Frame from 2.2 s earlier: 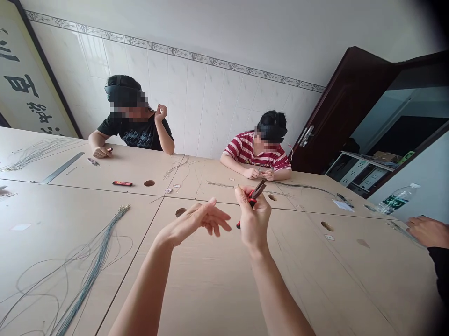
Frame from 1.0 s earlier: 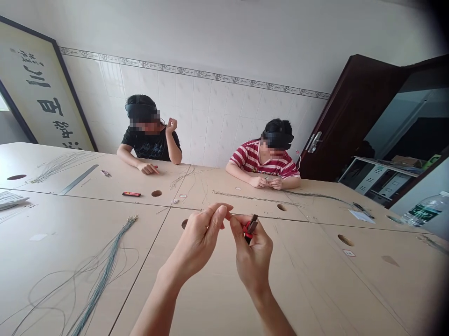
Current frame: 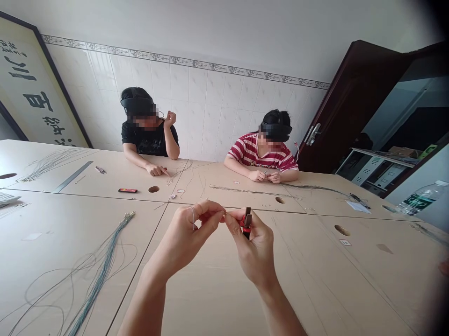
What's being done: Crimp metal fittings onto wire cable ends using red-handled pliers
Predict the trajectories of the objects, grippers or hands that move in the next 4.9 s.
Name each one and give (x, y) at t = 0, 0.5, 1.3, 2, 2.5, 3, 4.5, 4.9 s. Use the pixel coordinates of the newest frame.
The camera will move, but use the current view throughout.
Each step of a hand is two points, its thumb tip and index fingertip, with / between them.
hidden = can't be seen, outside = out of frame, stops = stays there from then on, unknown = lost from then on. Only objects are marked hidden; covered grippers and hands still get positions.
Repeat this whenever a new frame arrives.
left hand: (222, 214)/(224, 221) (222, 216)/(222, 222) (220, 216)/(221, 223) (222, 218)/(220, 227) (222, 213)/(220, 222) (224, 214)/(220, 221) (214, 214)/(215, 223) (214, 216)/(216, 219)
right hand: (228, 217)/(226, 224) (230, 218)/(229, 227) (230, 219)/(230, 227) (232, 219)/(235, 229) (233, 220)/(235, 231) (230, 220)/(233, 230) (227, 222)/(230, 231) (227, 221)/(231, 233)

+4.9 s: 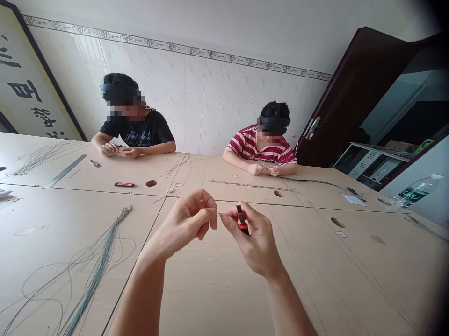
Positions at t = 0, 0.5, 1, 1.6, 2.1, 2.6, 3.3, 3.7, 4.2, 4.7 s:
red-handled pliers: (243, 225) (244, 222) (245, 220) (241, 220) stops
left hand: (212, 211)/(213, 214) (218, 212)/(217, 218) (219, 209)/(218, 217) (219, 212)/(220, 217) (218, 213)/(219, 217) (218, 211)/(218, 217) (218, 215)/(218, 221) (217, 214)/(217, 221) (217, 216)/(219, 222) (218, 210)/(221, 214)
right hand: (225, 216)/(229, 228) (225, 214)/(228, 228) (228, 212)/(231, 224) (227, 214)/(228, 218) (227, 213)/(230, 221) (224, 214)/(227, 218) (228, 213)/(232, 221) (229, 211)/(232, 219) (228, 216)/(229, 223) (231, 214)/(236, 223)

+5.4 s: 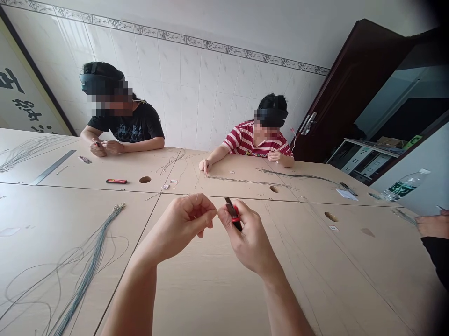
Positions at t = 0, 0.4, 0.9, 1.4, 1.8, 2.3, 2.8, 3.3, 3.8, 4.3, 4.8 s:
red-handled pliers: (235, 216) (240, 213) (234, 214) (235, 214) (237, 215) (236, 216) (234, 218) (236, 217) (233, 218) (242, 205) (231, 212)
thin wire cable with metal fitting: (217, 212) (216, 209) (215, 209) (216, 208) (215, 211) (216, 211) (215, 210) (217, 209) (213, 210) (211, 208) (209, 207)
left hand: (214, 213)/(214, 222) (210, 210)/(210, 216) (209, 210)/(210, 217) (212, 208)/(213, 215) (211, 208)/(211, 216) (213, 210)/(213, 218) (212, 209)/(212, 218) (214, 210)/(213, 214) (209, 206)/(207, 215) (207, 205)/(205, 214) (204, 204)/(202, 213)
right hand: (221, 212)/(228, 223) (222, 206)/(224, 221) (217, 212)/(221, 225) (219, 211)/(223, 224) (218, 213)/(220, 222) (219, 212)/(222, 224) (220, 214)/(225, 224) (220, 213)/(225, 225) (222, 215)/(222, 222) (235, 193)/(229, 205) (226, 219)/(220, 209)

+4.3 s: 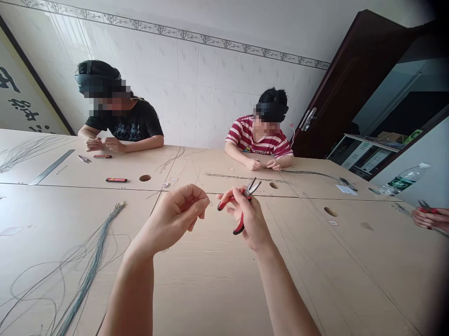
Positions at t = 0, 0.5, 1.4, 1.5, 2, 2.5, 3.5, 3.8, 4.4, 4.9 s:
red-handled pliers: (242, 201) (232, 207) (237, 208) (236, 209) (237, 208) (236, 207) (240, 204) stops
left hand: (207, 201)/(205, 210) (204, 200)/(203, 209) (211, 206)/(209, 213) (212, 207)/(210, 213) (213, 208)/(211, 213) (212, 210)/(208, 214) (214, 203)/(214, 212) (214, 211)/(212, 218) (207, 181)/(211, 183) (200, 180)/(205, 179)
right hand: (235, 189)/(229, 200) (227, 215)/(220, 204) (239, 202)/(229, 191) (238, 203)/(229, 191) (238, 201)/(229, 193) (240, 200)/(230, 197) (247, 197)/(238, 197) (249, 195)/(241, 196) stops

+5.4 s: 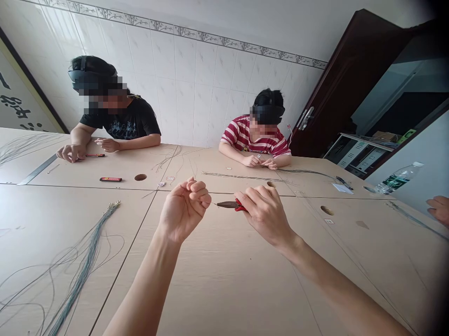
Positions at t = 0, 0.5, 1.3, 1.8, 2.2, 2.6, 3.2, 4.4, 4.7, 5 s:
red-handled pliers: (238, 205) (237, 214) (222, 210) (209, 212) (215, 209) (224, 205) (221, 204) (222, 209) stops
thin wire cable with metal fitting: (213, 203) (212, 214) (193, 211) (193, 211) (199, 206) (209, 201) (209, 203) (210, 210) stops
left hand: (194, 182)/(185, 188) (202, 189)/(186, 199) (172, 180)/(159, 198) (173, 182)/(164, 202) (177, 183)/(175, 195) (178, 182)/(194, 181) (205, 202)/(202, 212) (207, 210)/(204, 219) stops
right hand: (245, 196)/(237, 199) (242, 203)/(239, 208) (209, 214)/(213, 220) (194, 213)/(199, 222) (202, 209)/(207, 220) (214, 205)/(222, 212) (211, 203)/(217, 213) (218, 211)/(223, 216) (217, 210)/(221, 217) (214, 212)/(218, 217)

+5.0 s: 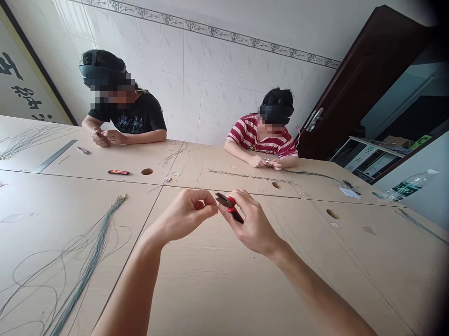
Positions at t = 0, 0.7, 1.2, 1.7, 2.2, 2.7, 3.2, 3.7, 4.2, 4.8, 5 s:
red-handled pliers: (231, 206) (227, 212) (235, 204) (235, 204) (235, 205) (238, 206) (241, 207) (237, 212) (238, 210) (232, 221) (242, 212)
left hand: (217, 208)/(215, 217) (217, 210)/(212, 220) (221, 205)/(219, 208) (219, 206)/(217, 213) (220, 203)/(217, 211) (222, 207)/(222, 211) (219, 207)/(217, 214) (218, 208)/(216, 213) (219, 209)/(218, 214) (220, 206)/(217, 215) (223, 204)/(220, 208)
right hand: (223, 208)/(228, 214) (222, 211)/(223, 215) (223, 203)/(226, 210) (223, 204)/(226, 212) (223, 205)/(226, 218) (224, 207)/(226, 219) (225, 208)/(229, 217) (228, 210)/(233, 218) (225, 212)/(229, 219) (230, 216)/(227, 219) (231, 211)/(234, 217)

